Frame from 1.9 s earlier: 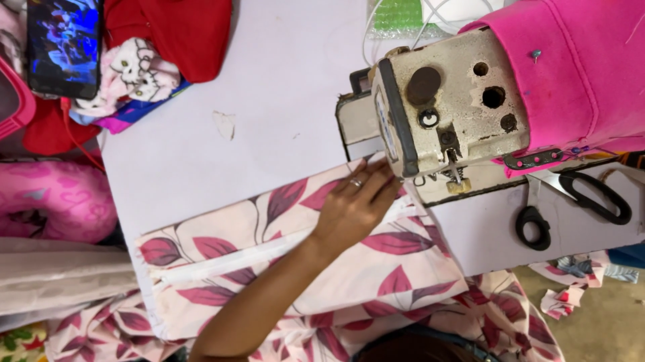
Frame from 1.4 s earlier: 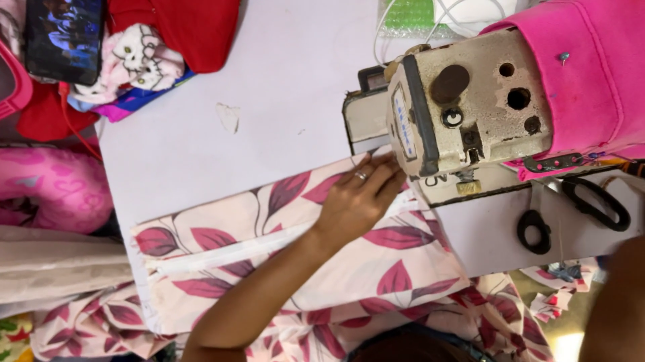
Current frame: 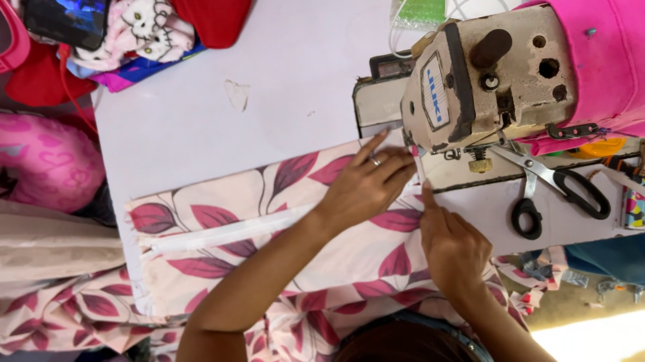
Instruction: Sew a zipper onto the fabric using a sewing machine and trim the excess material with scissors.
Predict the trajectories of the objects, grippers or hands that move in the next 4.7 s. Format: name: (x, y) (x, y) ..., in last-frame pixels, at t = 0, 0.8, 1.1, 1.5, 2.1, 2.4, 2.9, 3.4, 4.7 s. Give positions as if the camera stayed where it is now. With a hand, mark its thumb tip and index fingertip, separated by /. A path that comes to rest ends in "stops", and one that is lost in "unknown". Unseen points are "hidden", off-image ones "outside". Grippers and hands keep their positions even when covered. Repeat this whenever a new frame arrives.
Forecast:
pink leaf-print fabric with white zipper: (287, 241) (278, 240) (278, 239) (279, 240) (295, 239) (294, 240) (279, 224) (273, 228) (279, 234)
left hand: (413, 174)/(415, 170) (403, 178)/(413, 175) (401, 181)/(413, 174) (400, 181)/(415, 175) (416, 173)/(422, 171) (415, 176)/(422, 174) (404, 175)/(413, 169) (395, 178)/(413, 171) (375, 183)/(388, 175)
right hand: (432, 210)/(423, 188) (423, 209)/(417, 189) (419, 204)/(416, 186) (421, 204)/(416, 187) (430, 202)/(428, 182) (435, 203)/(432, 181) (432, 209)/(426, 190) stops

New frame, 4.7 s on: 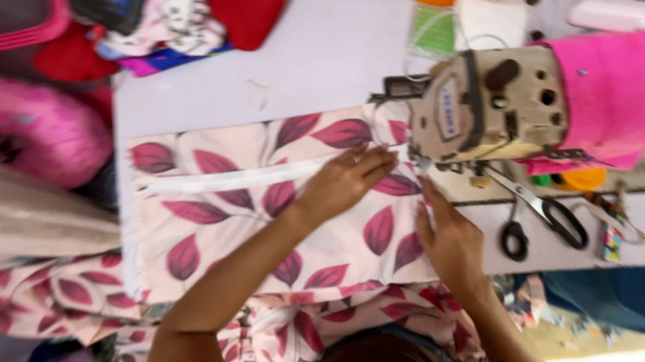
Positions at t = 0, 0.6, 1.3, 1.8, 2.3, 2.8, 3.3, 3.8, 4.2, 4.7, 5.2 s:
pink leaf-print fabric with white zipper: (282, 209) (276, 218) (273, 208) (275, 206) (285, 185) (283, 183) (280, 186) (287, 190) (307, 203) (332, 216) (329, 215)
left hand: (378, 171)/(390, 165) (211, 199)/(186, 162) (269, 219)/(275, 202) (427, 268)/(417, 274) (361, 235)/(367, 224) (213, 190)/(171, 168) (208, 187)/(167, 161) (226, 186)/(197, 159) (434, 197)/(456, 197) (467, 252)/(456, 254) (461, 262)/(463, 264)
right hand: (422, 205)/(422, 179) (390, 291)/(403, 258) (433, 300)/(437, 274) (430, 321)/(445, 286) (437, 302)/(434, 299) (434, 301)/(456, 311) (435, 306)/(452, 335) (441, 295)/(444, 309) (431, 260)/(432, 260) (463, 281)/(457, 272) (456, 270)/(438, 272)

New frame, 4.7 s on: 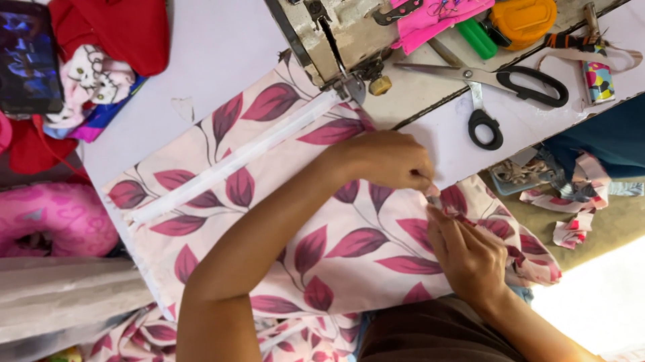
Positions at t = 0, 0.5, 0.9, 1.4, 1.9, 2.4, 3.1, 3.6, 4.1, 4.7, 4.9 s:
pink leaf-print fabric with white zipper: (287, 211) (288, 210) (290, 212) (295, 210) (301, 208) (302, 209) (304, 211) (302, 210) (304, 211) (306, 207) (306, 206)
left hand: (428, 189)/(422, 195) (422, 202)/(427, 203) (426, 188)/(428, 187) (413, 193)/(417, 192) (415, 182)/(424, 185) (378, 138)/(378, 130) (390, 150)/(392, 152) (403, 167)/(406, 167) (378, 148)/(378, 137) (381, 135)/(382, 134) (380, 146)/(385, 135)
right hand: (439, 218)/(429, 211) (436, 208)/(424, 215) (429, 224)/(429, 225) (425, 228)/(434, 203) (438, 227)/(438, 207) (436, 231)/(436, 206) (442, 223)/(428, 206) (443, 222)/(429, 205) (443, 228)/(427, 207) (447, 226)/(433, 206) (450, 226)/(432, 204)

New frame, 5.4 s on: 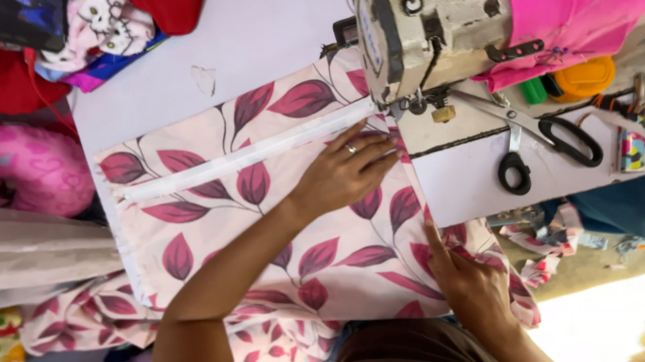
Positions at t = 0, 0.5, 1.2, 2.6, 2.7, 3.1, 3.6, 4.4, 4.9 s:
pink leaf-print fabric with white zipper: (277, 206) (262, 211) (253, 211) (247, 205) (247, 203) (248, 222) (253, 219) (249, 212) (247, 207)
left hand: (390, 162)/(399, 156) (387, 166)/(396, 159) (382, 166)/(391, 161) (386, 152)/(384, 151) (385, 148)/(385, 149) (373, 163)/(383, 158) (268, 243)/(230, 199) (370, 91)/(367, 82) (364, 76)/(373, 83)
right hand: (422, 254)/(427, 224) (433, 257)/(425, 227) (430, 257)/(423, 228) (430, 254)/(424, 222) (429, 252)/(425, 221) (442, 254)/(429, 224) (447, 249)/(437, 221) (442, 245)/(430, 215) (439, 242)/(428, 213)

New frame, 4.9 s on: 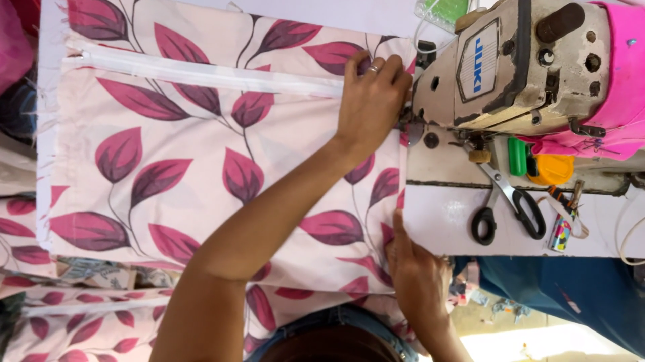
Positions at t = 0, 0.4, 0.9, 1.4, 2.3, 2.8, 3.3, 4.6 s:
pink leaf-print fabric with white zipper: (237, 153) (236, 151) (234, 145) (232, 136) (232, 164) (258, 170) (279, 197) (289, 169)
left hand: (395, 78)/(401, 86) (397, 74)/(401, 78) (413, 74)/(403, 65) (421, 61)/(404, 54) (426, 52)/(411, 29) (217, 208)/(165, 169) (199, 180)/(158, 128) (427, 268)/(423, 262)
right hand: (398, 242)/(400, 213) (397, 239)/(399, 211) (396, 230)/(399, 203) (396, 220)/(401, 193) (406, 209)/(400, 183) (400, 270)/(407, 284) (430, 317)/(440, 304) (423, 211)/(432, 222)

